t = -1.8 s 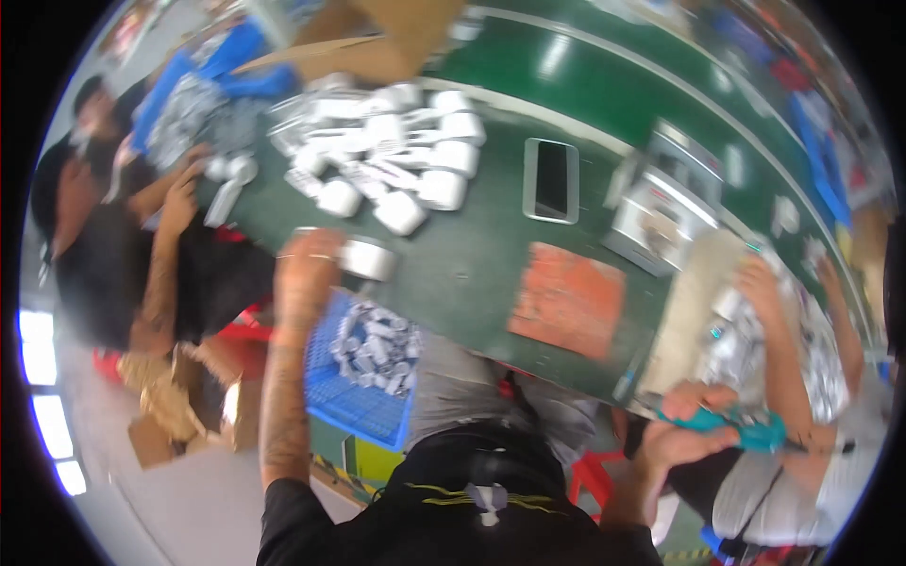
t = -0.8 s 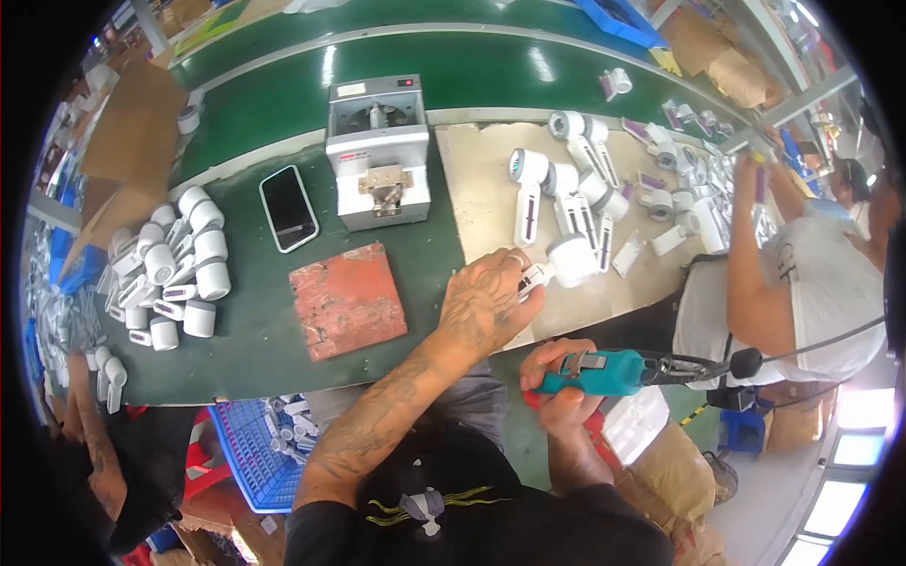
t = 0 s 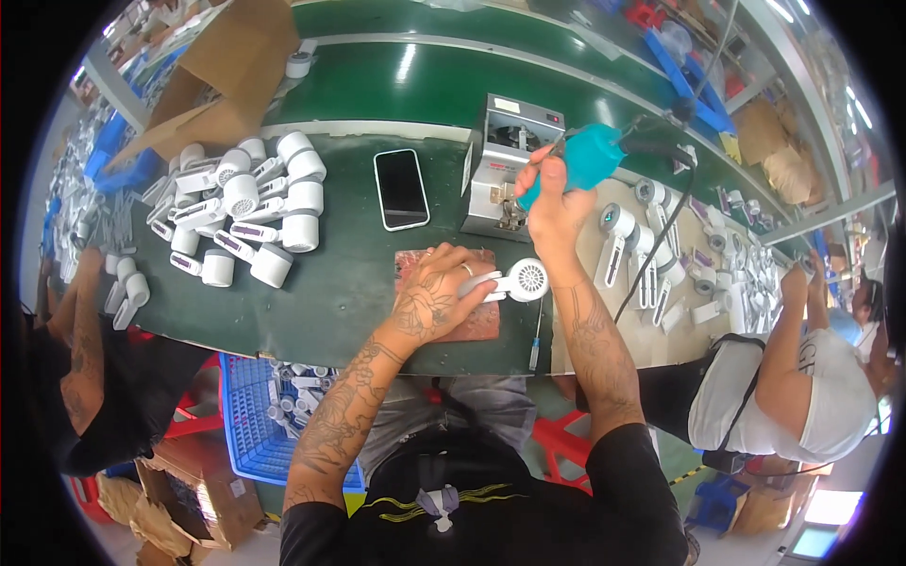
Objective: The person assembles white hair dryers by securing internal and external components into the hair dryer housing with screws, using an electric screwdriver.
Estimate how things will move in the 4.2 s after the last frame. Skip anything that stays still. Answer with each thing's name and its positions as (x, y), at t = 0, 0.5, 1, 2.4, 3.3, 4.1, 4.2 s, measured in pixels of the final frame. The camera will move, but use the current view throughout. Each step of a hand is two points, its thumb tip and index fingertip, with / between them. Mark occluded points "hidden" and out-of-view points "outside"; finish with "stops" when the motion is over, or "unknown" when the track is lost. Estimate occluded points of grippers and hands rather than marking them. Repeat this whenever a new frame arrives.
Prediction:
teal electric screwdriver: (578, 164) (581, 205) (563, 217) (581, 244) (652, 346) (599, 343) (597, 343)
white hair dryer: (512, 283) (509, 283) (505, 285) (508, 286) (512, 318) (326, 311) (326, 312)
left hand: (488, 288)/(487, 269) (489, 286)/(489, 267) (490, 286)/(482, 273) (491, 286)/(486, 273) (487, 330)/(482, 306) (312, 333)/(292, 318) (312, 332)/(293, 317)
right hand: (549, 155)/(535, 158) (553, 206)/(530, 200) (535, 215)/(519, 223) (550, 247)/(530, 238) (661, 364)/(607, 328) (605, 359)/(560, 331) (603, 359)/(558, 331)

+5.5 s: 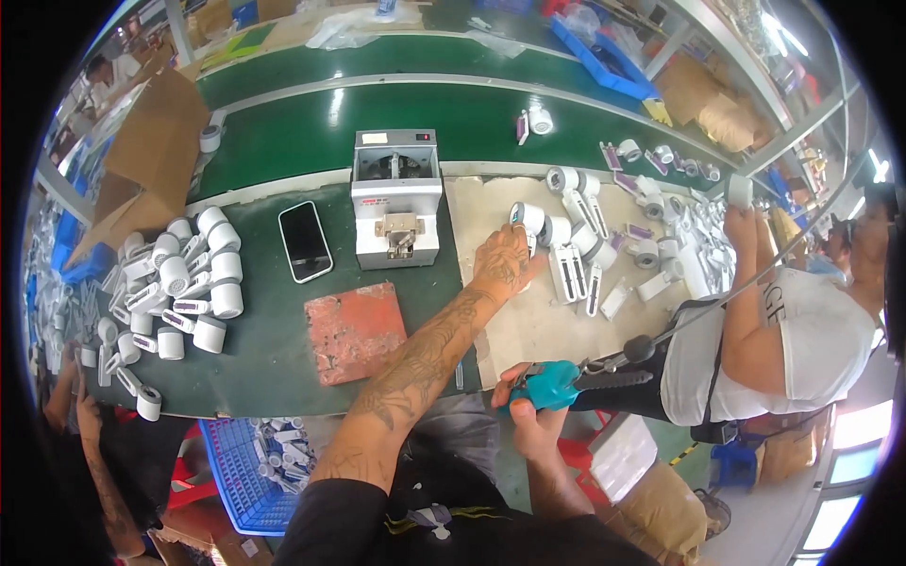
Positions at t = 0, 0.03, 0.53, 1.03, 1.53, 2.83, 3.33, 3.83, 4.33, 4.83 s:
teal electric screwdriver: (546, 386) (547, 385) (543, 335) (467, 244) (446, 176) (462, 196) (437, 182) (435, 248) (433, 261) (523, 364)
white hair dryer: (528, 226) (529, 224) (416, 307) (400, 314) (403, 297) (405, 298) (402, 301) (395, 307) (392, 302) (410, 318)
left hand: (539, 258)/(518, 234) (538, 255)/(518, 232) (394, 331)/(393, 308) (388, 328)/(390, 309) (386, 308)/(392, 289) (385, 307)/(389, 289) (380, 309)/(386, 290) (389, 315)/(388, 290) (390, 314)/(390, 287) (390, 345)/(390, 322)
right hand: (512, 401)/(510, 371) (514, 399)/(513, 370) (531, 350)/(494, 319) (448, 264)/(416, 233) (414, 180)/(410, 186) (420, 198)/(411, 201) (408, 183)/(404, 194) (403, 261)/(396, 256) (396, 284)/(401, 277) (506, 390)/(478, 349)

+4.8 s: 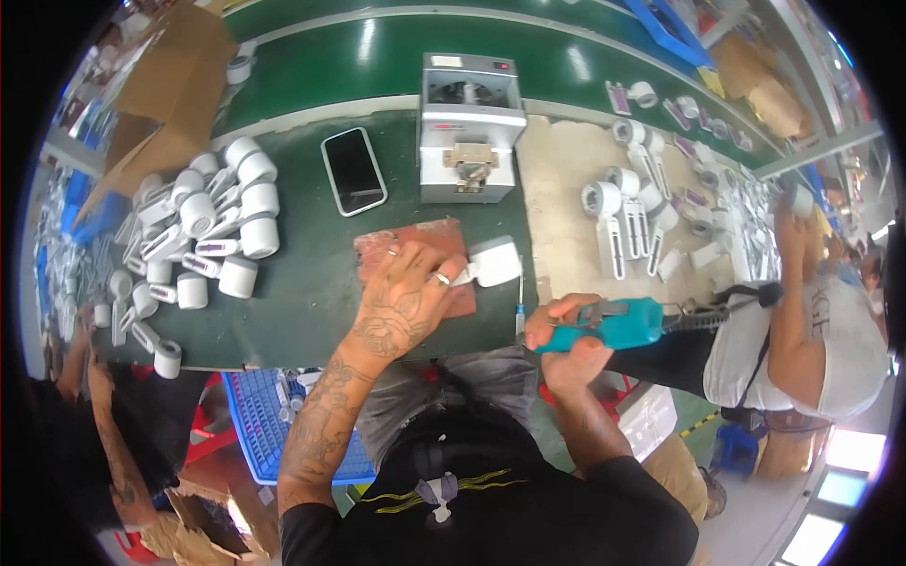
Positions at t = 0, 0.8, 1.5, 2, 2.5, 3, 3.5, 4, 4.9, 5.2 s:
teal electric screwdriver: (609, 327) (574, 318) (597, 338) (612, 362) (619, 342) (611, 231) (544, 119) (528, 163) (549, 118) (532, 119)
white hair dryer: (481, 265) (232, 328) (213, 311) (181, 326) stops
white hair dryer: (604, 219) (604, 219) (604, 219) (604, 219) (566, 225) (475, 248) stops
left hand: (452, 292)/(456, 266) (233, 358)/(212, 343) (198, 321)/(190, 300) (604, 267)/(571, 246) (539, 264)/(532, 231) (459, 271)/(459, 248) (456, 249)/(461, 234) stops
right hand: (595, 354)/(557, 305) (575, 344)/(534, 302) (586, 361)/(549, 319) (590, 392)/(563, 340) (597, 363)/(578, 323) (584, 243)/(533, 210) (511, 117)/(495, 121) (496, 168)/(476, 170) (518, 113)/(502, 113) (498, 118)/(490, 123)

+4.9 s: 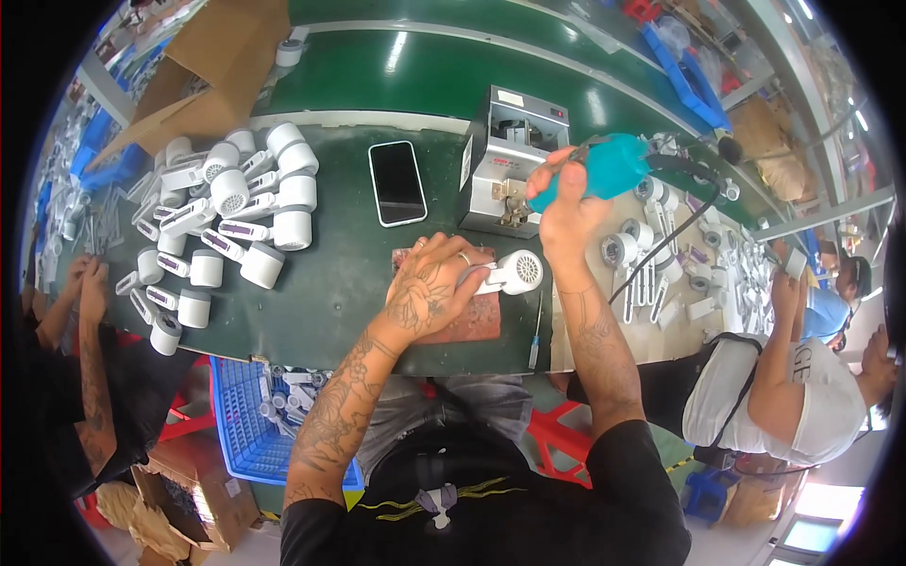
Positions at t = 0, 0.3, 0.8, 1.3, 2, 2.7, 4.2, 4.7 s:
teal electric screwdriver: (597, 170) (582, 167) (582, 233) (563, 234) (651, 337) (641, 392) (604, 267) (602, 257)
white hair dryer: (508, 275) (509, 274) (501, 278) (482, 275) (155, 213) hidden (217, 165) (217, 165)
white hair dryer: (620, 265) (620, 265) (620, 265) (620, 265) (620, 265) (620, 265) (503, 298) (504, 297)
left hand: (481, 273)/(485, 259) (482, 273)/(486, 261) (482, 274)/(481, 264) (472, 271)/(473, 256) (141, 234)/(142, 209) (636, 300)/(612, 279) (496, 310)/(492, 290) (492, 309)/(486, 294)
right hand: (575, 161)/(554, 156) (555, 163)/(541, 163) (549, 233)/(526, 227) (529, 243)/(513, 239) (676, 345)/(626, 316) (619, 410)/(601, 366) (594, 289)/(543, 245) (584, 275)/(539, 229)

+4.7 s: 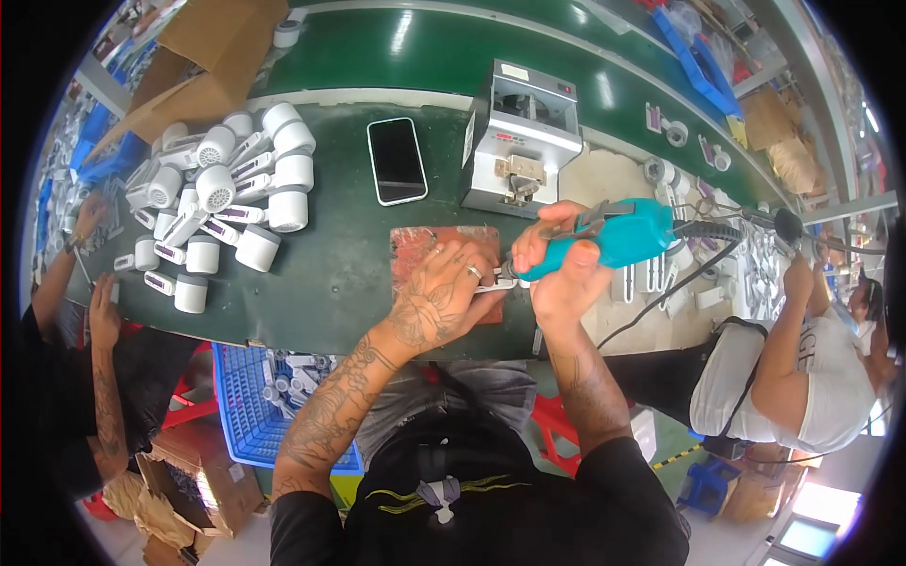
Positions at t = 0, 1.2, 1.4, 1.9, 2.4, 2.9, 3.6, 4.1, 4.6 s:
teal electric screwdriver: (609, 239) (591, 146) (587, 140) (589, 188) (603, 199) (604, 215) (606, 199) (578, 188) (573, 188)
white hair dryer: (505, 280) (512, 261) stops
left hand: (493, 293)/(487, 277) (488, 260)/(491, 245) (487, 261)/(490, 246) (490, 262)/(489, 246) (494, 262)/(490, 248) (483, 258)/(484, 250) (491, 266)/(489, 241) (492, 268)/(488, 250) (488, 266)/(479, 247)
right hand: (590, 257)/(542, 208) (568, 141)/(548, 135) (566, 135)/(543, 139) (566, 187)/(534, 182) (587, 202)/(542, 187) (595, 227)/(539, 192) (579, 208)/(542, 184) (557, 190)/(529, 185) (552, 195)/(526, 195)

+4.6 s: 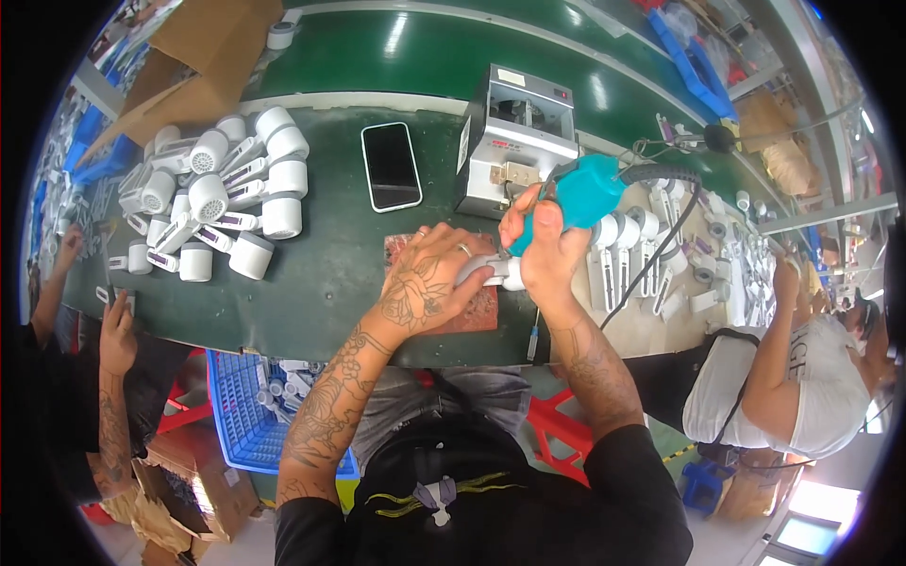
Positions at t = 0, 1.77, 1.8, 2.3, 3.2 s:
teal electric screwdriver: (572, 198) (597, 258) (607, 273) (646, 362) (620, 388)
white hair dryer: (503, 272) (494, 293) (497, 301) (200, 306) (138, 327)
left hand: (484, 274)/(475, 255) (480, 302)/(490, 277) (485, 313)/(498, 289) (183, 323)/(181, 304) (589, 274)/(572, 249)
right hand: (551, 207)/(524, 205) (590, 258)/(553, 247) (612, 266)/(570, 254) (659, 380)/(614, 334) (598, 409)/(582, 369)

